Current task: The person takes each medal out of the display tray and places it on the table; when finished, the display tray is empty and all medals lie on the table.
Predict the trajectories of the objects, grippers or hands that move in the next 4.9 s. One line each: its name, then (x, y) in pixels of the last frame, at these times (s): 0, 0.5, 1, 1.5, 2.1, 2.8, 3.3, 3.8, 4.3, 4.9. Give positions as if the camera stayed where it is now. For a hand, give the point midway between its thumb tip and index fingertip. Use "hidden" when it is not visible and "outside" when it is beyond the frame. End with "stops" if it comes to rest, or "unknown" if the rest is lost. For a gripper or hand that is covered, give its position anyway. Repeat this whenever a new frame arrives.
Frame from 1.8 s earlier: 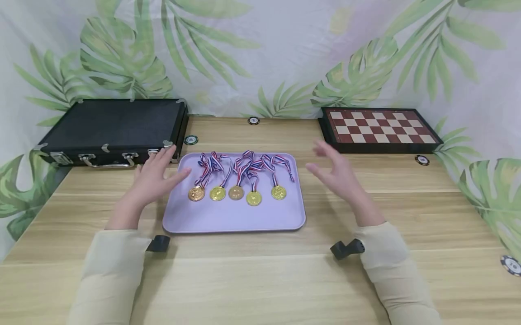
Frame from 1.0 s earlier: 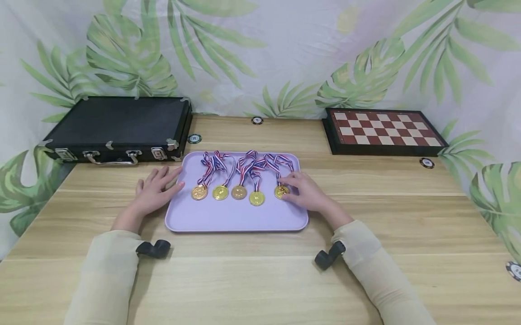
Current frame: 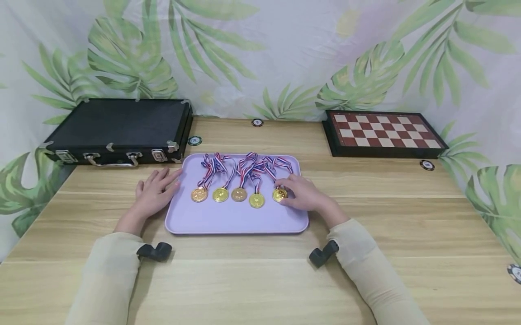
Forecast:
gold medal with striped ribbon: (280, 194) (279, 194) (304, 153) (342, 130) (316, 180) (312, 193) stops
gold medal with striped ribbon: (256, 200) (256, 200) (256, 200) (256, 200) (256, 200) (256, 200) (256, 200) (257, 199) (259, 199) (277, 186)
right hand: (267, 193) (266, 192) (292, 153) (329, 128) (303, 178) (299, 192) (270, 188) (245, 198) (249, 199) (267, 184)

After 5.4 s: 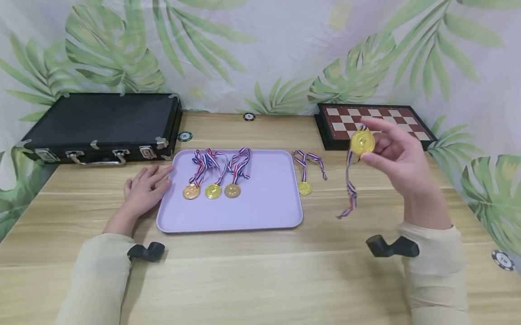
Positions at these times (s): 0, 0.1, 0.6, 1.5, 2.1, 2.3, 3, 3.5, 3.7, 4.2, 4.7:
gold medal with striped ribbon: (362, 143) (363, 136) (325, 142) (322, 186) stops
bronze medal with striped ribbon: (232, 190) (232, 190) (232, 190) (232, 190) (232, 190) (232, 190) (231, 192) (233, 193) (239, 195) (304, 153) (379, 110)
right hand: (346, 139) (348, 134) (315, 142) (309, 186) (275, 171) (243, 175) (221, 190) (222, 192) (227, 192) (292, 151) (364, 108)

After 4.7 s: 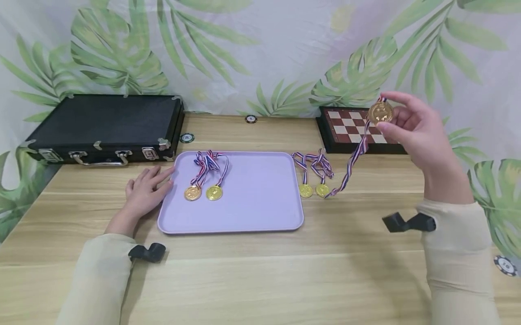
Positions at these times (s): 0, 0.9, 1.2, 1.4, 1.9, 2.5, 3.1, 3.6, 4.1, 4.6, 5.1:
bronze medal with striped ribbon: (381, 114) (339, 170) (340, 187) (341, 191) (343, 191) (346, 195) (341, 185) (341, 189) stops
right hand: (365, 112) (328, 169) (328, 185) (328, 189) (331, 191) (332, 193) (328, 184) (327, 184) (255, 170) (203, 189) (204, 193)

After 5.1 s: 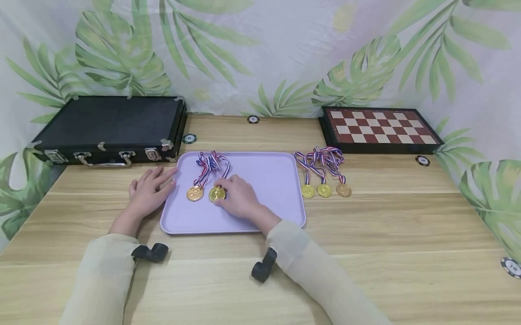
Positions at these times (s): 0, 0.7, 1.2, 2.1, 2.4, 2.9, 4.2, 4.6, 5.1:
gold medal with striped ribbon: (217, 194) (259, 172) (357, 141) (369, 130) (362, 160) (364, 188) stops
bronze medal with striped ribbon: (195, 193) (195, 193) (195, 193) (195, 193) (195, 193) (195, 193) (195, 193) (205, 198) (206, 200)
right hand: (206, 193) (248, 171) (346, 138) (356, 129) (351, 158) (352, 186) (198, 193) (197, 195) (194, 197)

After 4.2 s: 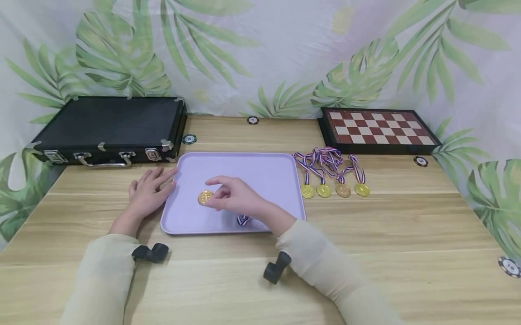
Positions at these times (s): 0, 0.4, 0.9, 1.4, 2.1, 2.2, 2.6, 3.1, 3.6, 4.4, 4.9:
bronze medal with striped ribbon: (206, 198) (207, 197) (208, 199) (216, 203) (313, 166) (331, 156) (386, 138) (381, 148) (381, 157) (379, 182) (377, 189)
right hand: (199, 193) (197, 195) (195, 198) (204, 198) (304, 165) (321, 157) (375, 136) (368, 145) (373, 152) (368, 178) (365, 184)

